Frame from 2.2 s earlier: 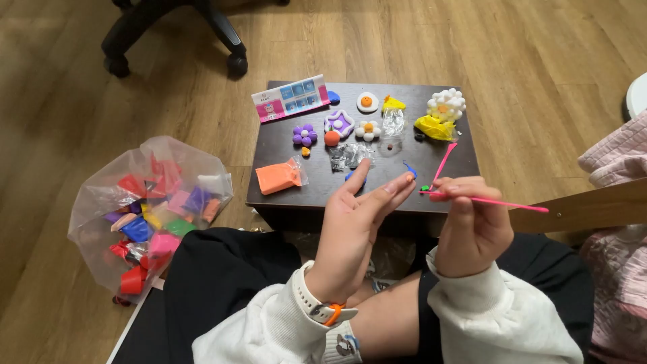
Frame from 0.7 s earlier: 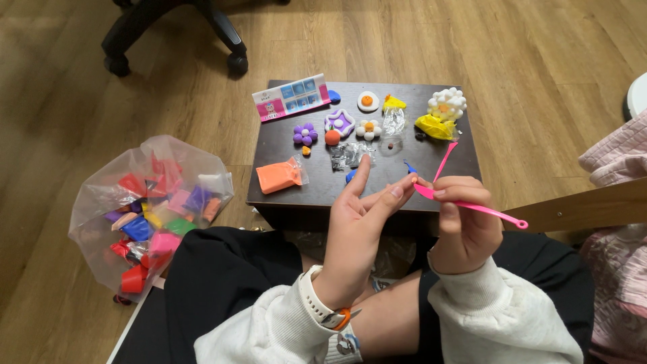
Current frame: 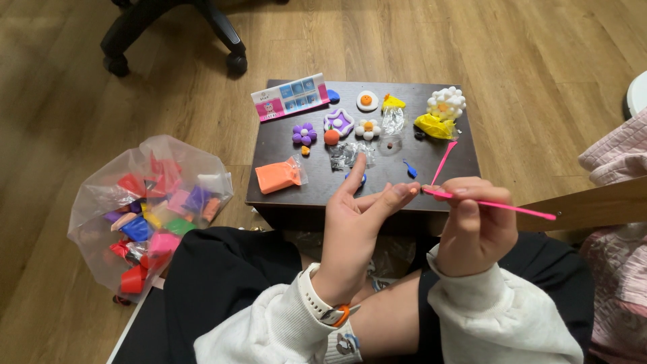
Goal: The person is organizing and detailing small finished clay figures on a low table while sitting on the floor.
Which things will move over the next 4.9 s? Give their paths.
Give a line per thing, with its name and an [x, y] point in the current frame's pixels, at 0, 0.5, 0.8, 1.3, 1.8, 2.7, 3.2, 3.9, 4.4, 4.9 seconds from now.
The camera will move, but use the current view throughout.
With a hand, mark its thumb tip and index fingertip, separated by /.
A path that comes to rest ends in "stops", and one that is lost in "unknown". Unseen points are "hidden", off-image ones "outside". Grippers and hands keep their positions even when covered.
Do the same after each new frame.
pink plastic sculpting knife: [487, 203] [477, 180] [465, 174] [448, 163] [445, 169] [445, 170] [451, 170] [446, 200] [463, 194] [463, 180]
tiny orange clay piece: [414, 190] [411, 190] [401, 186] [393, 183] [393, 184] [396, 186] [394, 184] [401, 183] [402, 181] [407, 172]
left hand: [402, 193]/[367, 158] [405, 195]/[409, 183] [397, 191]/[396, 175] [390, 187]/[387, 174] [394, 192]/[336, 149] [383, 193]/[339, 159] [388, 189]/[388, 174] [397, 189]/[349, 161] [395, 188]/[353, 158] [386, 200]/[364, 152]
right hand: [464, 201]/[463, 197] [472, 180]/[466, 171] [457, 179]/[453, 164] [432, 171]/[426, 164] [423, 173]/[416, 177] [427, 173]/[419, 177] [435, 172]/[427, 173] [420, 187]/[423, 188] [439, 181]/[439, 182] [451, 180]/[450, 173]

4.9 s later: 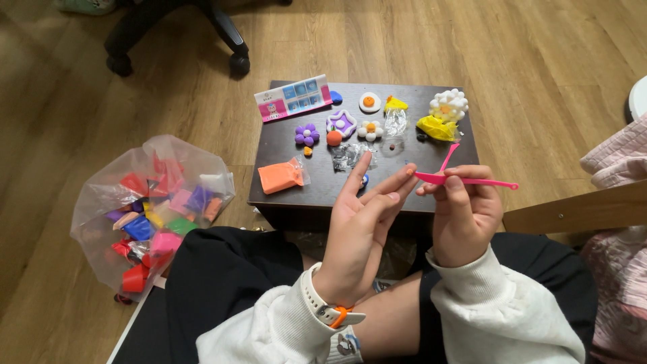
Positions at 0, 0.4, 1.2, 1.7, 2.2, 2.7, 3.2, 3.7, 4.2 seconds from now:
pink plastic sculpting knife: [466, 181] [460, 178] [453, 175] [454, 176] [468, 181] [477, 179] [477, 178] [482, 177] [487, 176]
left hand: [389, 200]/[367, 152] [389, 200]/[370, 157] [392, 203]/[368, 163] [391, 202]/[362, 160] [391, 189]/[358, 158] [371, 176]/[352, 142] [378, 172]/[353, 145] [396, 186]/[390, 159] [386, 183]/[397, 154]
right hand: [454, 180]/[453, 173] [451, 180]/[448, 172] [447, 179]/[446, 170] [451, 177]/[445, 170] [458, 182]/[453, 173] [468, 179]/[464, 171] [469, 176]/[462, 169] [474, 175]/[467, 169] [480, 175]/[474, 168]

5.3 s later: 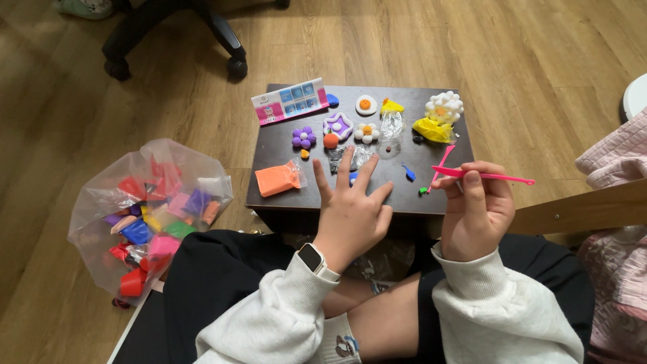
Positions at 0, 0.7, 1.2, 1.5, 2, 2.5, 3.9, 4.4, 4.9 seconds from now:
pink plastic sculpting knife: [483, 175] [484, 175] [485, 176] [483, 178] [460, 196] [469, 207] [471, 202] [463, 208] [458, 209]
tiny orange clay piece: hidden hidden hidden [393, 179] [390, 182] [410, 188] stops
left hand: [381, 203]/[388, 186] [378, 209]/[386, 187] [381, 189]/[389, 166] [401, 190]/[394, 176] [384, 182]/[389, 170] [414, 204]/[405, 182] [407, 196]/[405, 181] stops
right hand: [475, 174]/[469, 167] [474, 173]/[467, 167] [475, 174]/[469, 168] [473, 177]/[466, 171] [444, 194]/[442, 188] [453, 192]/[445, 195] [458, 191]/[444, 192] [439, 201]/[434, 201] [435, 200]/[433, 201]

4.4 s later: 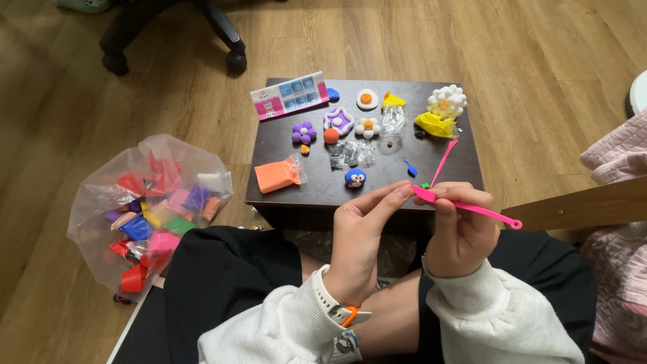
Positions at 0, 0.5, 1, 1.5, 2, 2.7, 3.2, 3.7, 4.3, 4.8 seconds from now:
pink plastic sculpting knife: [467, 206] [463, 206] [465, 207] [480, 202] [465, 208] [467, 206] stops
left hand: [409, 190]/[407, 180] [409, 190]/[408, 177] [406, 190]/[406, 178] [397, 192]/[408, 183] [394, 192]/[405, 180] [388, 189]/[401, 180] [386, 179]/[395, 175] [389, 181]/[391, 181] [390, 181]/[401, 180] [387, 179]/[393, 182]
right hand: [443, 198]/[437, 199] [438, 197]/[436, 198] [439, 198]/[435, 198] [462, 198]/[460, 192] [443, 201]/[445, 197] [444, 197]/[444, 195] [453, 196]/[441, 195] stops

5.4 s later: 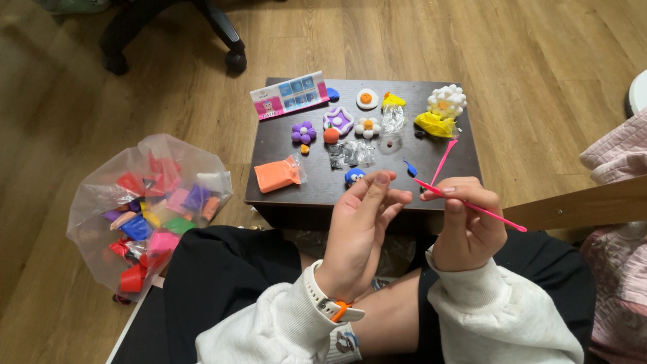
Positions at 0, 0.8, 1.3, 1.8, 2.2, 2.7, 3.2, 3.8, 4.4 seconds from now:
pink plastic sculpting knife: [470, 205] [472, 205] [474, 206] [478, 206] [458, 211] [455, 215] [452, 215] [470, 213] [476, 215]
tiny orange clay piece: [390, 176] [389, 177] [392, 177] [395, 178] [401, 181] [401, 182] [399, 183] [401, 181] [406, 186]
left hand: [382, 177]/[395, 175] [388, 182]/[403, 170] [387, 178]/[408, 164] [386, 182]/[395, 179] [394, 185]/[400, 182] [397, 186]/[405, 180] [395, 184]/[403, 183] [397, 187]/[403, 181] [407, 197]/[408, 187]
right hand: [452, 196]/[440, 196] [455, 197]/[442, 195] [459, 196]/[446, 194] [466, 197]/[453, 195] [441, 204]/[432, 200] [437, 208]/[431, 202] [433, 209]/[426, 204] [459, 208]/[447, 202] [462, 208]/[445, 204]

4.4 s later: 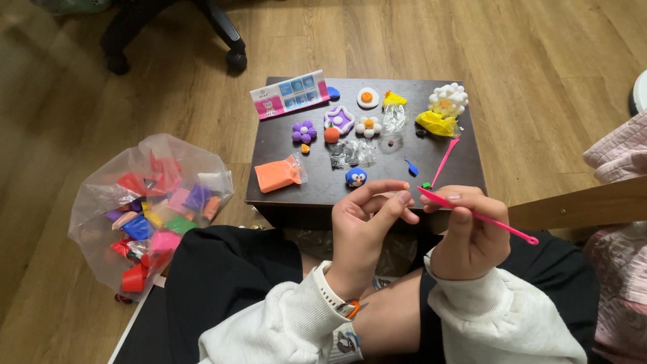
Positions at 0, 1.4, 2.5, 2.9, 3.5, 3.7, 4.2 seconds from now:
pink plastic sculpting knife: [477, 215] [463, 209] [464, 209] [463, 209] [471, 213] stops
left hand: [408, 197]/[409, 186] [409, 194]/[408, 185] [402, 195]/[403, 190] [404, 196]/[404, 189] [400, 198]/[401, 195] [396, 196]/[398, 195] [392, 195]/[396, 197]
right hand: [463, 208]/[446, 203] [445, 200]/[434, 198] [442, 201]/[435, 201] [440, 202]/[433, 201] [449, 205]/[440, 201] [453, 208]/[443, 204] [450, 210]/[436, 205]

